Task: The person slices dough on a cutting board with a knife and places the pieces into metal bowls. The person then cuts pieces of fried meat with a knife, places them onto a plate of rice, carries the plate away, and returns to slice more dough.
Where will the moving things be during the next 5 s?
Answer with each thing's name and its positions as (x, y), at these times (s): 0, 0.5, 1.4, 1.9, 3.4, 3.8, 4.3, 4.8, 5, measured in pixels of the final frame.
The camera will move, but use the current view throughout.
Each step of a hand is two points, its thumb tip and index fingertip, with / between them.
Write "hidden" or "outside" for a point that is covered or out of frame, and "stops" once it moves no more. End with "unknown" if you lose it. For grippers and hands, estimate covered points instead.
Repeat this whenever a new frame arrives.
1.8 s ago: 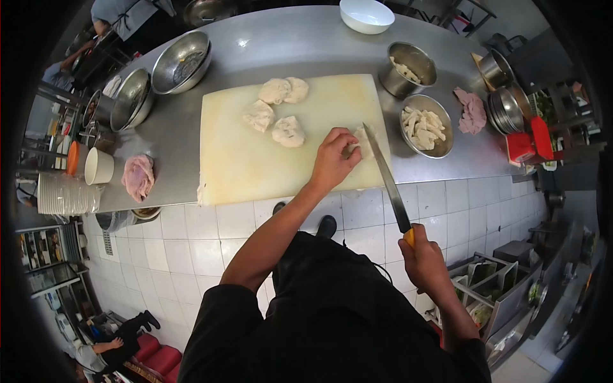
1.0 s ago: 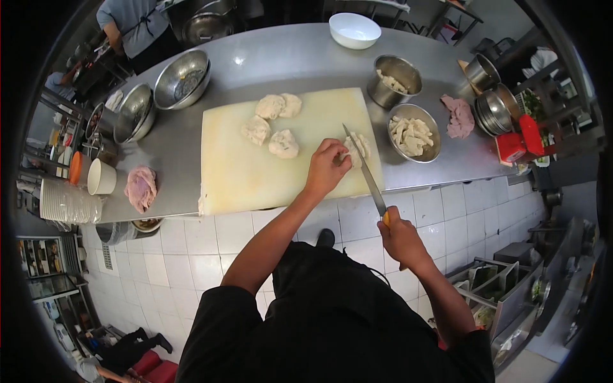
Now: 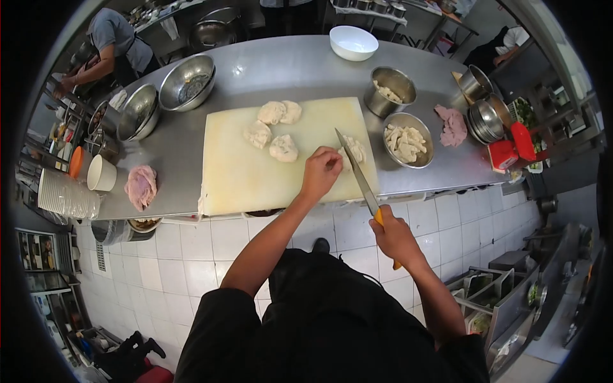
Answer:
long knife with yellow handle: (365, 188) (365, 196) (399, 190) (411, 209) (437, 183) (382, 195) (385, 203) (389, 210) (390, 209)
pale dough piece: (351, 151) (351, 152) (360, 150) (357, 146) (405, 91) hidden hidden hidden hidden
pale dough piece: (284, 148) (284, 148) (284, 148) (284, 148) hidden (284, 150) (344, 163) (353, 169) (352, 169)
left hand: (340, 160)/(339, 157) (338, 162)/(337, 160) (363, 156)/(354, 139) (361, 154)/(362, 142) (370, 91)/(364, 80) (291, 164)/(285, 144) (352, 174)/(342, 156) (372, 134)/(368, 112) (375, 138)/(373, 116)
right hand: (373, 223)/(382, 216) (377, 239)/(386, 232) (400, 229)/(404, 226) (407, 231)/(416, 221) (431, 219)/(430, 221) (387, 223)/(386, 229) (390, 229)/(388, 234) (394, 233)/(390, 240) (393, 233)/(389, 241)

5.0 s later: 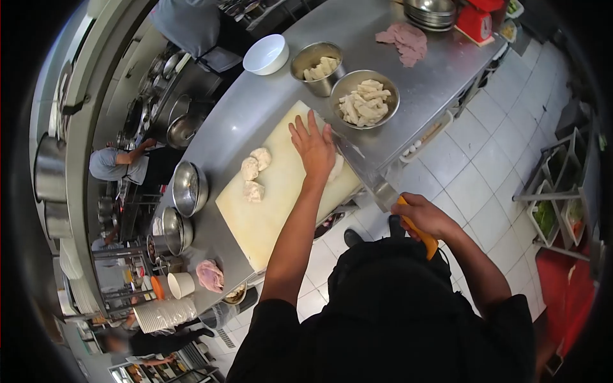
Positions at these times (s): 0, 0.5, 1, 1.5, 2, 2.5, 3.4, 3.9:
long knife with yellow handle: (377, 186) (374, 194) (378, 205) (367, 207) (369, 201) (383, 200) (379, 182) (368, 181)
pale dough piece: (334, 167) (334, 167) (334, 169) (334, 167) (329, 171) (335, 172) (310, 160) (317, 168)
left hand: (328, 127)/(311, 112) (323, 128)/(309, 113) (317, 131)/(300, 117) (315, 130)/(300, 116) (317, 170)/(338, 162) (326, 176)/(340, 168) (299, 161)/(299, 157) (323, 180)/(307, 166)
right hand: (394, 208)/(398, 215) (393, 218)/(399, 224) (393, 228)/(398, 233) (380, 224)/(386, 230) (390, 222)/(398, 215) (406, 226)/(405, 217) (402, 212)/(410, 203) (399, 213)/(404, 200)

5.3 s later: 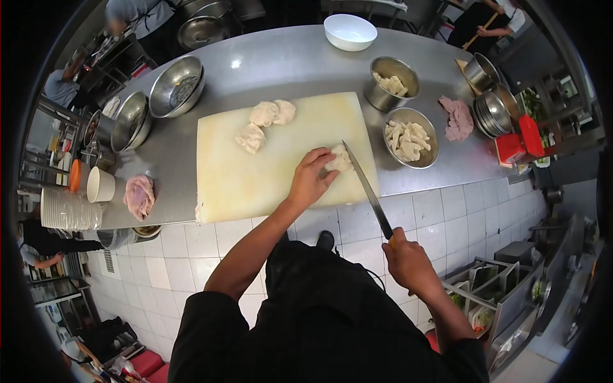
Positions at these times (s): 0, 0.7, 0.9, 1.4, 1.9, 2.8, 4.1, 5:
long knife with yellow handle: (374, 203) (365, 200) (365, 199) (360, 185) (355, 195) (351, 198) (388, 225) (384, 214)
pale dough piece: (339, 159) (339, 159) (341, 158) (342, 158) (342, 157) (340, 155) (350, 99) (400, 84)
left hand: (335, 173)/(333, 157) (331, 165)/(331, 158) (331, 165)/(330, 159) (329, 163)/(329, 159) (329, 164)/(327, 161) (325, 166)/(325, 164) (360, 102)/(356, 96) (298, 113)/(291, 86)
right hand: (385, 246)/(395, 241) (377, 243)/(387, 238) (376, 244)/(385, 241) (371, 230)/(381, 224) (367, 234)/(377, 229) (363, 238)/(372, 231) (386, 265)/(392, 262) (387, 257)/(393, 254)

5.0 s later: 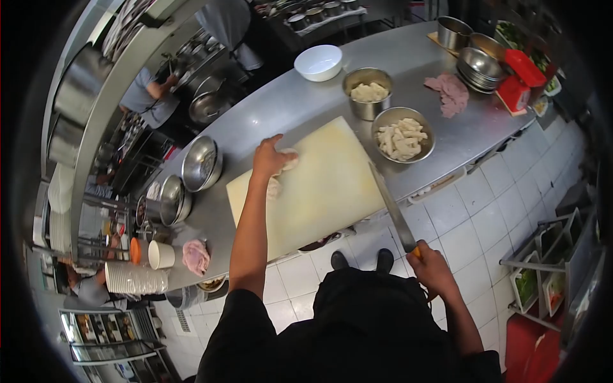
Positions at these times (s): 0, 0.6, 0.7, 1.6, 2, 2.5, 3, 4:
long knife with yellow handle: (397, 216) (399, 218) (400, 218) (393, 216) (390, 212) (386, 208) (393, 235) (380, 234)
pale dough piece: (277, 167) (287, 165) (289, 166) (356, 195) stops
left hand: (295, 155)/(283, 135) (294, 176)/(285, 150) (299, 178)/(290, 155) (351, 202)/(347, 189) (363, 157)/(352, 136) (365, 159)/(355, 138) (361, 158)/(354, 138) (354, 158)/(348, 140)
right hand: (409, 256)/(418, 252) (413, 252)/(419, 247) (412, 250)/(419, 246) (401, 237)/(405, 246) (395, 229)/(398, 237) (391, 222)/(393, 231) (401, 252)/(403, 259) (390, 250)/(391, 257)

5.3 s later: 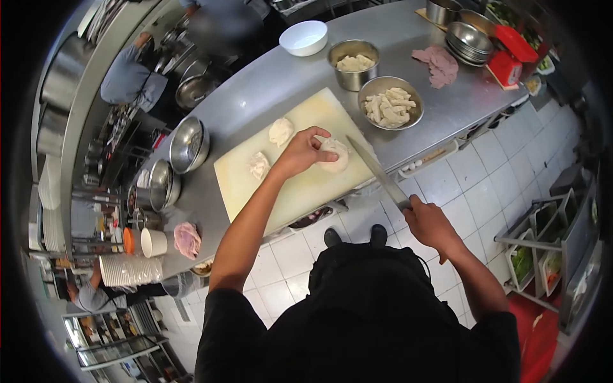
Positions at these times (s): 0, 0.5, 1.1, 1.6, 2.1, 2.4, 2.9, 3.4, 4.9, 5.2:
long knife with yellow handle: (389, 186) (379, 181) (373, 180) (363, 174) (359, 176) (359, 176) (353, 169) (353, 177) (356, 161) (380, 153)
pale dough piece: (332, 155) (332, 155) (327, 157) (326, 153) (323, 151) (320, 152) (322, 156) (321, 153) (322, 152) (335, 144)
left hand: (335, 156)/(330, 139) (335, 171)/(327, 158) (336, 170)/(330, 160) (332, 164)/(329, 160) (329, 164)/(324, 158) (328, 164)/(325, 159) (326, 163)/(323, 159) (324, 163)/(322, 159) (336, 159)/(323, 143) (347, 147)/(341, 137)
right hand: (407, 212)/(412, 211) (399, 211)/(405, 206) (399, 211)/(404, 207) (389, 204)/(392, 196) (386, 204)/(391, 199) (385, 208)/(390, 203) (377, 197)/(382, 192) (379, 206)/(383, 199) (370, 184)/(376, 183) (391, 180)/(394, 182)

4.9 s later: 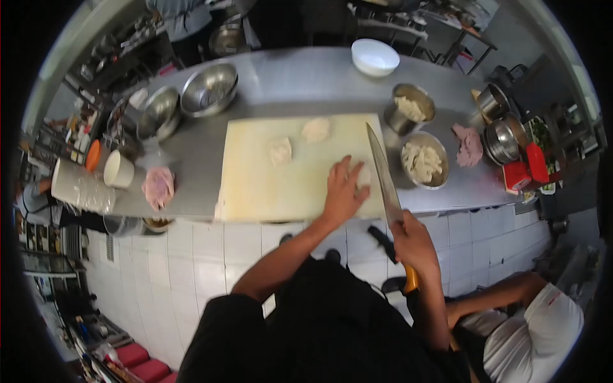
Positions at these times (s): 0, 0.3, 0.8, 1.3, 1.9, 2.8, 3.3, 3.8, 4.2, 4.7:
long knife with yellow handle: (391, 199) (409, 201) (390, 222) (377, 233) (456, 160) (393, 232) (395, 226) (387, 216) (394, 242) (383, 237)
pale dough piece: (362, 175) (371, 172) (348, 158) (346, 154) (428, 105) (427, 108) hidden hidden hidden hidden
pale dough piece: (280, 151) (280, 151) (280, 151) (280, 151) (280, 151) (284, 152) (358, 186) (366, 188) stops
left hand: (364, 185)/(361, 165) (374, 179)/(374, 167) (350, 162)/(351, 151) (350, 155)/(350, 143) (424, 104)/(415, 91) (292, 165)/(286, 144) (349, 174)/(341, 160) (382, 159)/(375, 135) (381, 158)/(378, 136) (378, 156)/(373, 133)
right hand: (396, 225)/(397, 226) (410, 229)/(409, 230) (391, 246)/(390, 250) (378, 245)/(376, 250) (452, 172)/(449, 173) (398, 252)/(396, 260) (398, 241)/(394, 247) (389, 226)/(386, 234) (398, 256)/(396, 264) (388, 251)/(382, 257)

